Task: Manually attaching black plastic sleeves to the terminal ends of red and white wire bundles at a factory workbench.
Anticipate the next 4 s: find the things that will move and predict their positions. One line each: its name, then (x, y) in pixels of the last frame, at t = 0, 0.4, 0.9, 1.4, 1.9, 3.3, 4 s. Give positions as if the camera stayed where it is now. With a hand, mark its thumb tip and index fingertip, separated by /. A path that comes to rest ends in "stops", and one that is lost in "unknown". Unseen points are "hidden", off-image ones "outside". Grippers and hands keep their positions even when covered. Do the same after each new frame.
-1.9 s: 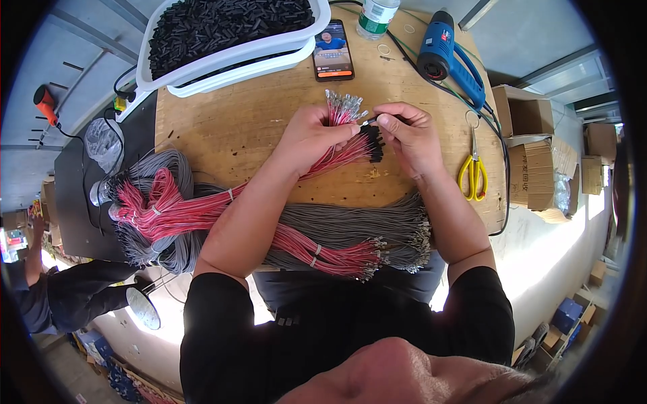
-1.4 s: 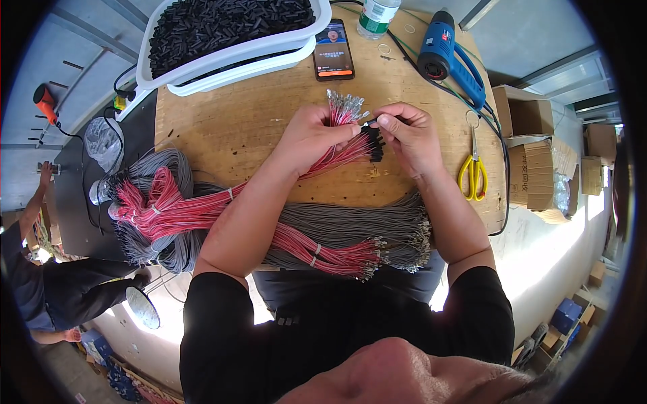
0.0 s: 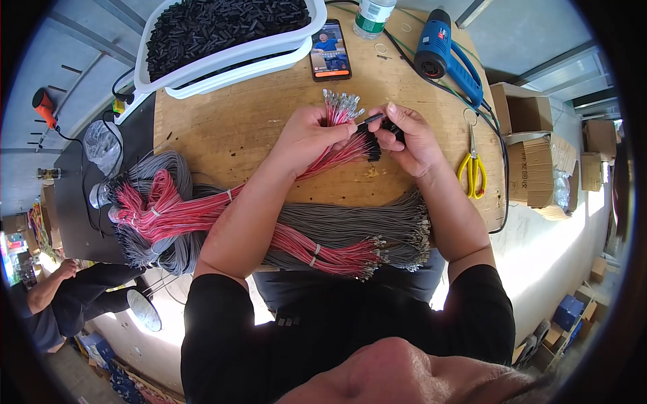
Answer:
right hand: (390, 106)/(373, 111) (383, 111)/(370, 117) (383, 111)/(373, 116) (378, 114)/(369, 119) (377, 113)/(369, 118) (382, 114)/(375, 114) (374, 118)/(372, 118)

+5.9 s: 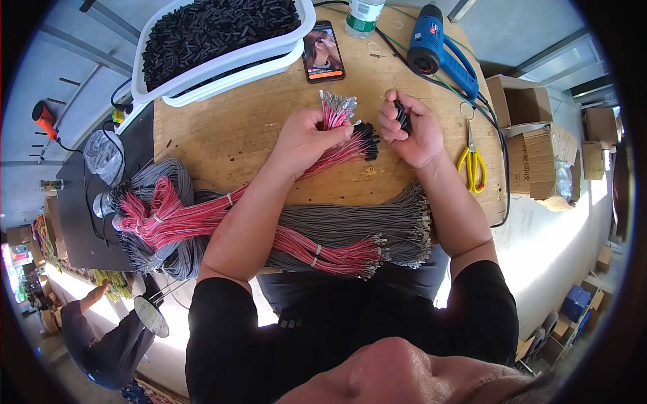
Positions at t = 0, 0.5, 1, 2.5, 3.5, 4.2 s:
handful of black plastic sleeves: (402, 117) (399, 119) (404, 116) (389, 116) (389, 119) (390, 121)
right hand: (403, 94)/(394, 97) (397, 95)/(383, 97) (406, 95)/(388, 91) (371, 115)/(368, 107) (370, 123)/(369, 115) (370, 126)/(367, 119)

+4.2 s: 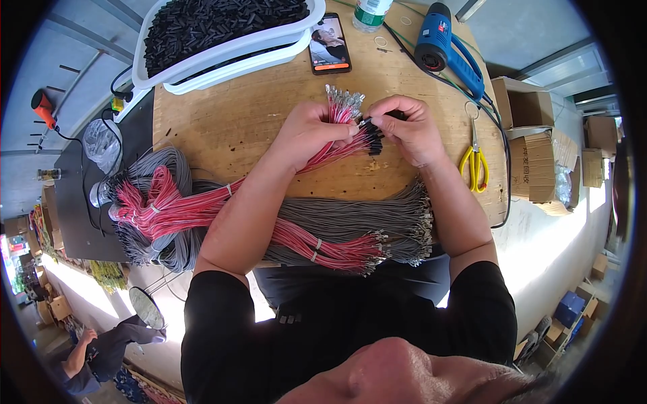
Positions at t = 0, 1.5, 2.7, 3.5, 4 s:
right hand: (376, 120)/(373, 113) (387, 104)/(376, 107) (381, 109)/(374, 110) (382, 108)/(374, 108) (373, 111)/(368, 107)

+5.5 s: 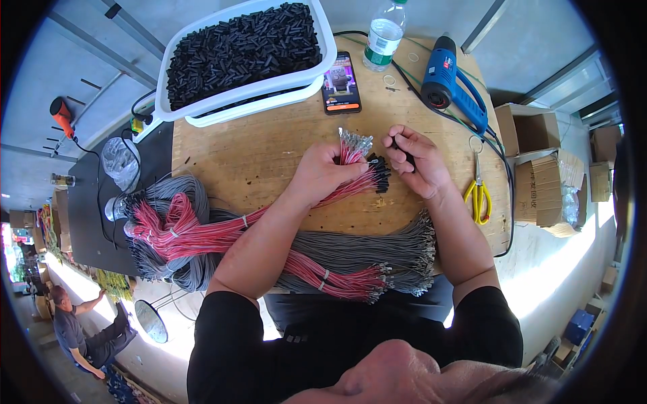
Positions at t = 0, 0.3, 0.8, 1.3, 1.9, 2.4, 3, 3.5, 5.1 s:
handful of black plastic sleeves: (403, 153) (404, 157) (404, 159) (405, 163) (401, 168) (399, 152) (401, 154) (401, 154) (394, 167)
right hand: (401, 136)/(394, 132) (398, 140)/(391, 136) (397, 143)/(392, 138) (398, 147)/(393, 143) (387, 152)/(384, 145) (381, 156)/(381, 147) (381, 157)/(382, 149) (383, 155)/(382, 147) (386, 150)/(380, 152)

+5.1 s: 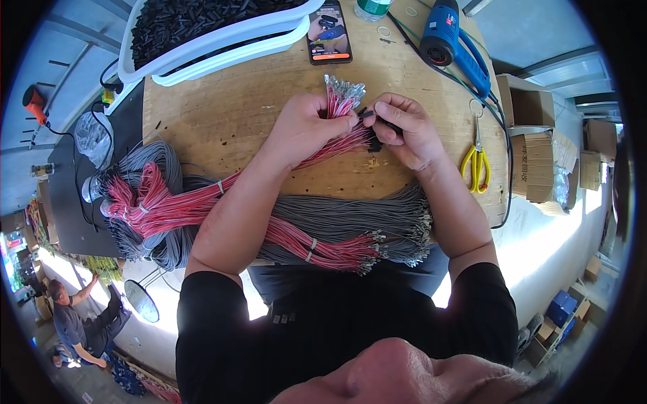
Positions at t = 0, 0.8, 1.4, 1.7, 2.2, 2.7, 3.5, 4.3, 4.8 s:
handful of black plastic sleeves: (390, 124) (401, 114) (390, 114) (397, 112) (396, 129) (403, 107) (398, 112) (402, 121) (396, 125)
right hand: (381, 105)/(374, 107) (393, 93)/(387, 91) (368, 117)/(363, 111) (374, 110)/(373, 107) (386, 102)/(373, 103) (401, 85)/(391, 85) (395, 92)/(381, 85) (392, 100)/(378, 98) (381, 108)/(376, 100)

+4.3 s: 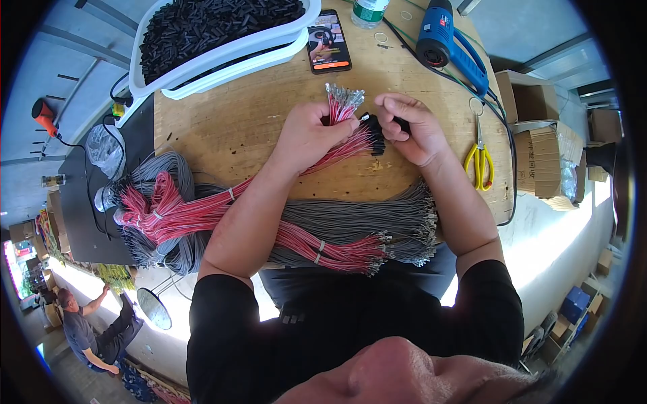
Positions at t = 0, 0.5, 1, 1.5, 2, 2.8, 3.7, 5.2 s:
handful of black plastic sleeves: (401, 123) (396, 128) (396, 127) (395, 111) (397, 112) (392, 116) stops
right hand: (391, 104)/(377, 102) (381, 112)/(375, 104) (382, 111)/(377, 104) (378, 114)/(372, 106) (378, 112)/(372, 105) (373, 120)/(371, 115) stops

